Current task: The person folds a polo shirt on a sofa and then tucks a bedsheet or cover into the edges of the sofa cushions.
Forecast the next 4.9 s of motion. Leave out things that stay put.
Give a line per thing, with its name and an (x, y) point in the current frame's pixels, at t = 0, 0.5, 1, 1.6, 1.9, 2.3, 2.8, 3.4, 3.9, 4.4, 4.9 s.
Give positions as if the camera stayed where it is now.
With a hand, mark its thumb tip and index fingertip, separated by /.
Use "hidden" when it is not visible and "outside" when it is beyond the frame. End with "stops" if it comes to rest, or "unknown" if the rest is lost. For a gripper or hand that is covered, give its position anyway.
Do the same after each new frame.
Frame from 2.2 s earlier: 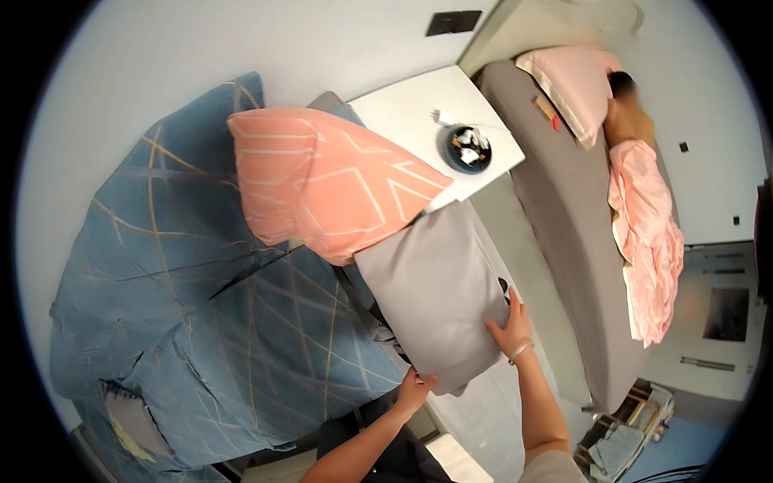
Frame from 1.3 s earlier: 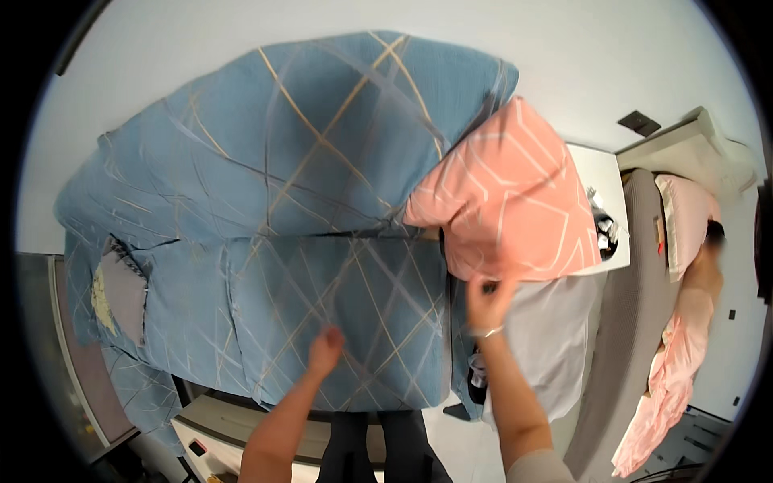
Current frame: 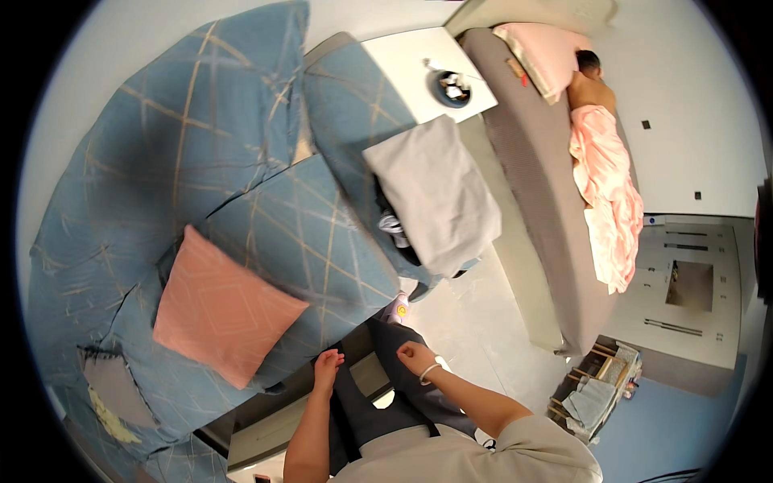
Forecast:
blue patterned sofa seat cover: (284, 248) (284, 248) (284, 248) (284, 248) (294, 256) (267, 281) (238, 289) stops
blue patterned sofa backrest cover: (157, 157) (157, 157) (157, 157) (157, 157) (157, 157) (157, 157) (199, 107) (204, 109) (191, 122) (180, 134) (140, 149)
left hand: (337, 355)/(337, 351) (426, 278)/(410, 264) (426, 268)/(415, 264) (383, 268)/(362, 276) (380, 271)/(359, 281) (326, 352)/(322, 352) (352, 238)/(327, 253) (358, 225)/(353, 225) (376, 233)/(373, 234) (388, 258)/(370, 255) (248, 176)/(227, 176)
right hand: (397, 356)/(399, 352) (455, 290)/(451, 291) (473, 234)/(468, 236) (332, 173)/(318, 179) (318, 176)/(303, 195) (217, 224)/(214, 235) (299, 160)/(284, 168) (319, 136)/(319, 136) (312, 128)/(307, 131) (320, 132)/(304, 136) (295, 7)/(305, 5)

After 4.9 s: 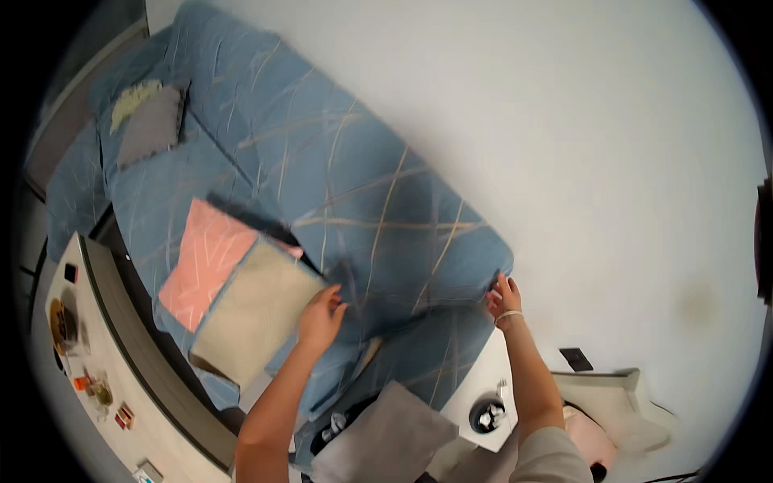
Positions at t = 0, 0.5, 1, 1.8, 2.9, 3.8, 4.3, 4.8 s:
blue patterned sofa backrest cover: (350, 181) (361, 159) (384, 156) (379, 161) (329, 177) (303, 134) stops
left hand: (343, 307)/(339, 287) (432, 207)/(434, 194) (466, 188)/(466, 154) (464, 207)/(454, 205) (336, 403)/(335, 391) outside/(229, 481) (116, 371)/(120, 373) (121, 192)/(128, 189)
right hand: (502, 276)/(507, 279) (507, 272)/(513, 279) (542, 265)/(547, 269) (481, 240)/(488, 234) (490, 283)/(478, 282) (354, 473)/(353, 473) (235, 416)/(237, 415) (200, 300)/(201, 303)

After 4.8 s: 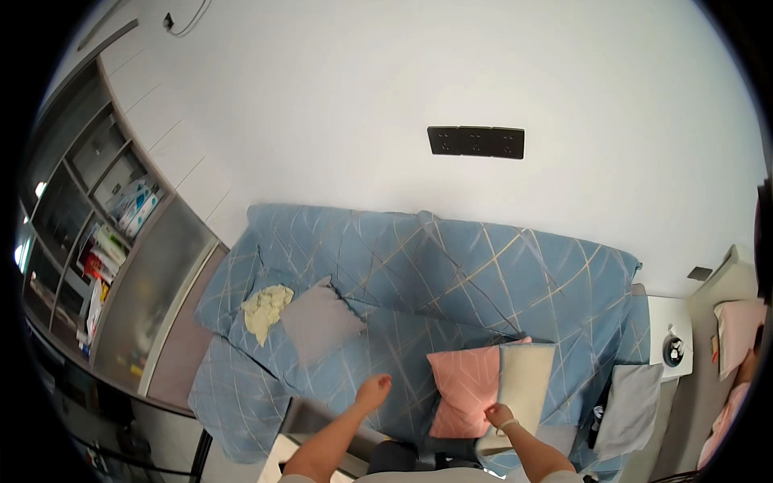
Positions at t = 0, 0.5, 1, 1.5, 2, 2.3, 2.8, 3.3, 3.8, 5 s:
blue patterned sofa backrest cover: (435, 266) (435, 266) (436, 281) (421, 305) (432, 295) (421, 301) (427, 304) (460, 306) (457, 311) (411, 285)
left hand: (389, 383)/(389, 379) (382, 229)/(378, 216) (391, 218)/(385, 219) (378, 233)/(372, 239) (378, 230)/(375, 241) (368, 229)/(363, 233) (378, 218)/(378, 214) (420, 244)/(412, 248) (421, 245)/(414, 249) (343, 228)/(337, 224)
right hand: (486, 411)/(485, 413) (439, 240)/(449, 229) (443, 224)/(452, 226) (425, 253)/(435, 249) (439, 234)/(443, 232) (438, 251)/(443, 252) (432, 247)/(436, 249) (528, 232)/(543, 228) (577, 257)/(580, 262) (426, 242)/(431, 247)

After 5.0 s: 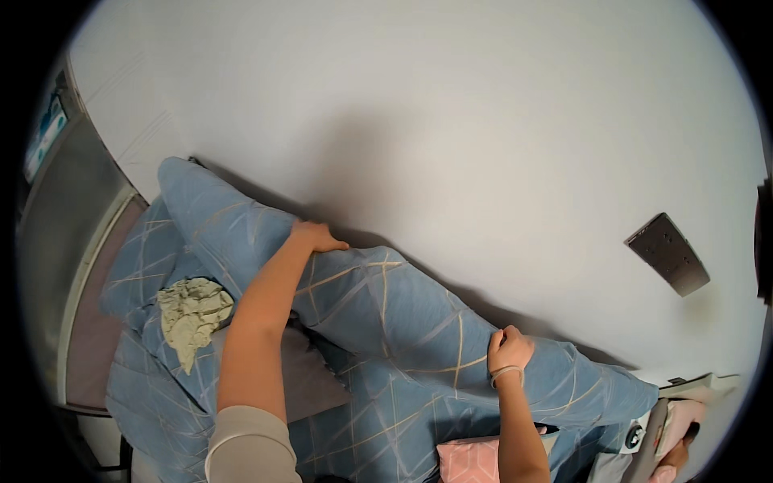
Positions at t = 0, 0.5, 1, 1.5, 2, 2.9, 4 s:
blue patterned sofa backrest cover: (399, 314) (384, 310) (385, 303) (334, 265) (322, 253) (280, 250) (293, 244)
left hand: (345, 246)/(332, 231) (344, 218)/(343, 217) (383, 264)/(373, 263) (363, 278)/(370, 273) (169, 204)/(167, 197) (173, 155)/(171, 153) (215, 331)/(216, 303)
right hand: (501, 332)/(502, 339) (508, 330)/(509, 339) (514, 318)/(516, 325) (393, 253)/(399, 264) (390, 252)/(401, 263) (396, 266)/(402, 280) (290, 363)/(305, 343)

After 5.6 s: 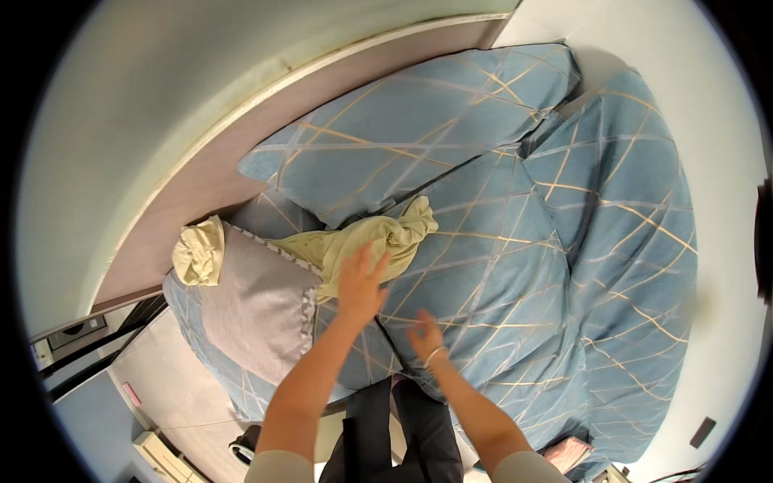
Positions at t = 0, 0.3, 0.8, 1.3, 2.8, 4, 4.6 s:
blue patterned sofa seat cover: (483, 284) (483, 284) (472, 266) (474, 327) (467, 352) stops
blue patterned sofa backrest cover: (628, 260) (628, 260) (628, 260) (628, 260) (628, 260) (628, 260) (609, 235)
pale yellow-green garment: (350, 248) (343, 264) (292, 271) stops
left hand: (378, 288)/(384, 254) (351, 302)/(357, 288) (364, 253)/(357, 238) (401, 371)/(405, 369) (434, 215)/(436, 187) (356, 291)/(351, 277) (467, 220)/(470, 199)
right hand: (401, 335)/(413, 312) (435, 271)/(447, 251) (408, 200)/(435, 206) (488, 316)/(490, 301) (507, 230)/(519, 214) (488, 223)/(487, 198) (518, 152)/(516, 161)

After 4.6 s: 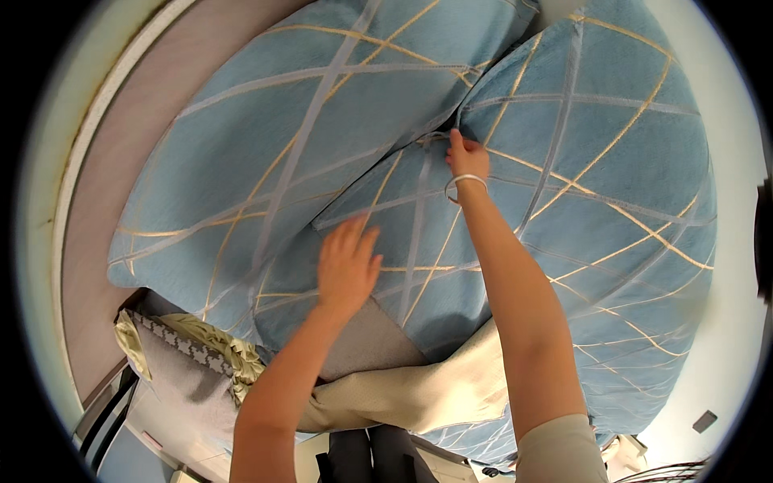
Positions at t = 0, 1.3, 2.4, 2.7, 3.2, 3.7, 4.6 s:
blue patterned sofa seat cover: (423, 392) (497, 397) (432, 357) (433, 369) (396, 341) (354, 319) (380, 338)
blue patterned sofa backrest cover: (592, 217) (584, 255) stops
left hand: (378, 260)/(375, 230) (439, 424)/(461, 418) (338, 403)/(340, 405) (329, 409)/(339, 407) (234, 304)/(249, 295) (250, 339)/(249, 329) (253, 303)/(263, 301)
right hand: (452, 132)/(453, 143) (478, 416)/(470, 407) (454, 416)/(450, 412) (472, 404)/(466, 394) (506, 153)/(499, 153) (444, 160)/(443, 147) (406, 182)/(427, 153)

